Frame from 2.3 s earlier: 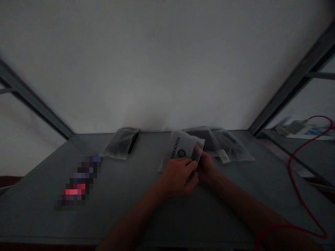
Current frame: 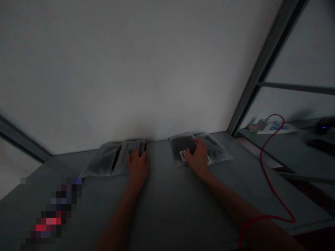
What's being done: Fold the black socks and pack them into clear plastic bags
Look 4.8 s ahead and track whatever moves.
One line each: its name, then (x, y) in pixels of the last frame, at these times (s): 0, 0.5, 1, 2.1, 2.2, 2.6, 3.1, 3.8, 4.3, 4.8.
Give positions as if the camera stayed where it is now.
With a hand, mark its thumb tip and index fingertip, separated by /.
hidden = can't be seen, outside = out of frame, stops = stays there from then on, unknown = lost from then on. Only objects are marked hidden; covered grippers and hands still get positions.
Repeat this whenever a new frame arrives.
clear plastic bag with white label: (183, 146) (169, 148) (166, 152) (164, 159) (164, 161) (167, 162) (142, 150) (125, 160) stops
black sock: (183, 146) (168, 148) (165, 152) (162, 158) (162, 159) (168, 160) (178, 151) (170, 160) (164, 161) (174, 162)
left hand: (147, 156)/(147, 151) (164, 158)/(162, 150) (159, 154)/(153, 150) (158, 167)/(159, 157) (157, 169)/(159, 159) (159, 153)/(164, 158) (129, 146)/(130, 152) (181, 174)/(170, 151) (156, 156)/(154, 148) (175, 172)/(171, 159)
right hand: (187, 147)/(192, 138) (177, 158)/(182, 143) (179, 146)/(171, 151) (172, 156)/(168, 153) (171, 160)/(167, 156) (170, 158)/(170, 154) (179, 146)/(178, 144) (177, 148)/(168, 153) (172, 162)/(172, 153) (184, 153)/(185, 140)

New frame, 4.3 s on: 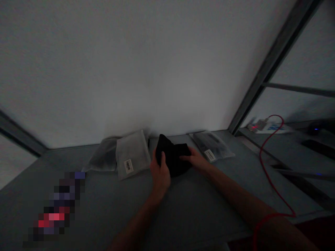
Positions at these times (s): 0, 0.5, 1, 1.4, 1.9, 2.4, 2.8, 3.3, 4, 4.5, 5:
black sock: (173, 157) (181, 158) (175, 162) (178, 157) (179, 158) (179, 163) (181, 168) (187, 193) (186, 179) (178, 181) (178, 179)
left hand: (164, 152)/(161, 144) (181, 168)/(176, 155) (177, 165)/(166, 158) (173, 164)/(169, 153) (173, 171)/(171, 163) (169, 165)/(168, 161) (171, 168)/(172, 164) (168, 189)/(180, 185) (175, 174)/(174, 163) (161, 168)/(165, 156) (154, 166)/(163, 160)
right hand: (179, 158)/(178, 149) (189, 150)/(190, 138) (179, 154)/(181, 152) (183, 161)/(179, 148) (185, 163)/(183, 156) (185, 161)/(184, 153) (178, 156)/(179, 157) (178, 159)/(179, 155) (189, 163)/(178, 144) (183, 164)/(174, 151) (178, 165)/(175, 151)

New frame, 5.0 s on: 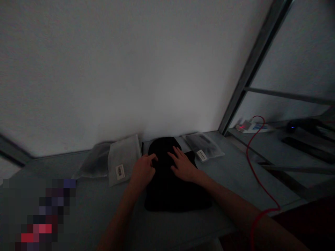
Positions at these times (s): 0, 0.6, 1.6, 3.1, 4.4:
black sock: (172, 180) (178, 186) (180, 188) (179, 188) (166, 194)
left hand: (148, 169)/(157, 162) (159, 175)/(159, 178) (160, 192)/(157, 183) (144, 216)/(148, 205) (129, 195)/(131, 180)
right hand: (172, 167)/(168, 152) (177, 161)/(173, 155) (180, 152)/(184, 148) (171, 158)/(177, 146) (181, 168)/(177, 153)

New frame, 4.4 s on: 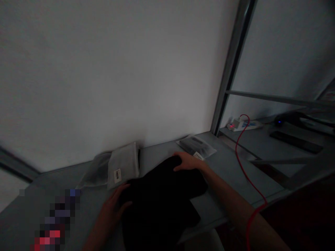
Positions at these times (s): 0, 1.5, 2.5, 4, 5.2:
left hand: (128, 200)/(129, 186) (118, 211)/(126, 202) (128, 219)/(135, 206) (136, 230)/(147, 216) (186, 206)/(191, 198)
right hand: (175, 171)/(171, 158) (188, 161)/(181, 161) (163, 170)/(162, 162) (185, 214)/(175, 200) (214, 195)/(204, 188)

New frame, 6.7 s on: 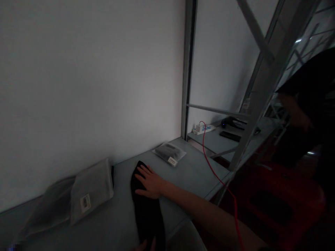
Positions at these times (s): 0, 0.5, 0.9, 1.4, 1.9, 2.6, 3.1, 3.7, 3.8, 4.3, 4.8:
right hand: (135, 193)/(135, 175) outside/(156, 226) (172, 241)/(157, 232) (164, 218)/(163, 225) (157, 203)/(160, 202) (160, 208)/(150, 206) (162, 219)/(149, 207) (163, 219)/(149, 203) (163, 220)/(149, 203) (163, 220)/(149, 203) (164, 225)/(150, 207)

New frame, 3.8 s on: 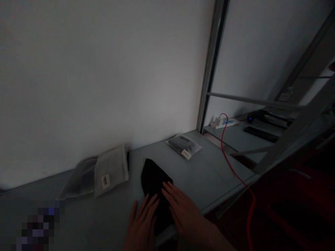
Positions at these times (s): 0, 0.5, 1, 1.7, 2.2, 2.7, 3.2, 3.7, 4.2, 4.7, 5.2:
clear plastic bag with white label: (111, 169) (111, 169) (111, 169) (111, 169) (111, 169) (111, 169) (111, 169) (111, 169) (108, 167) (134, 163) (132, 162)
black sock: (158, 192) (158, 193) (158, 194) (162, 207) (158, 202) (158, 203) (161, 176) (156, 175) (156, 157) (158, 151) (155, 162)
left hand: (150, 217)/(161, 201) (150, 218)/(160, 201) (151, 224)/(162, 206) (150, 229)/(154, 214) (149, 200)/(147, 198) (148, 201)/(147, 206) (154, 167)/(155, 162) (150, 159)/(148, 158) (124, 162)/(120, 165) (146, 163)/(148, 166) (143, 160)/(145, 164)
right hand: (174, 209)/(161, 191) (175, 209)/(161, 191) (176, 214)/(162, 194) (175, 210)/(169, 200) (165, 189)/(167, 189) (165, 191)/(164, 184) (155, 170)/(153, 159) (153, 173)/(151, 167) (156, 158)/(156, 155) (157, 153)/(159, 149) (152, 165)/(154, 160)

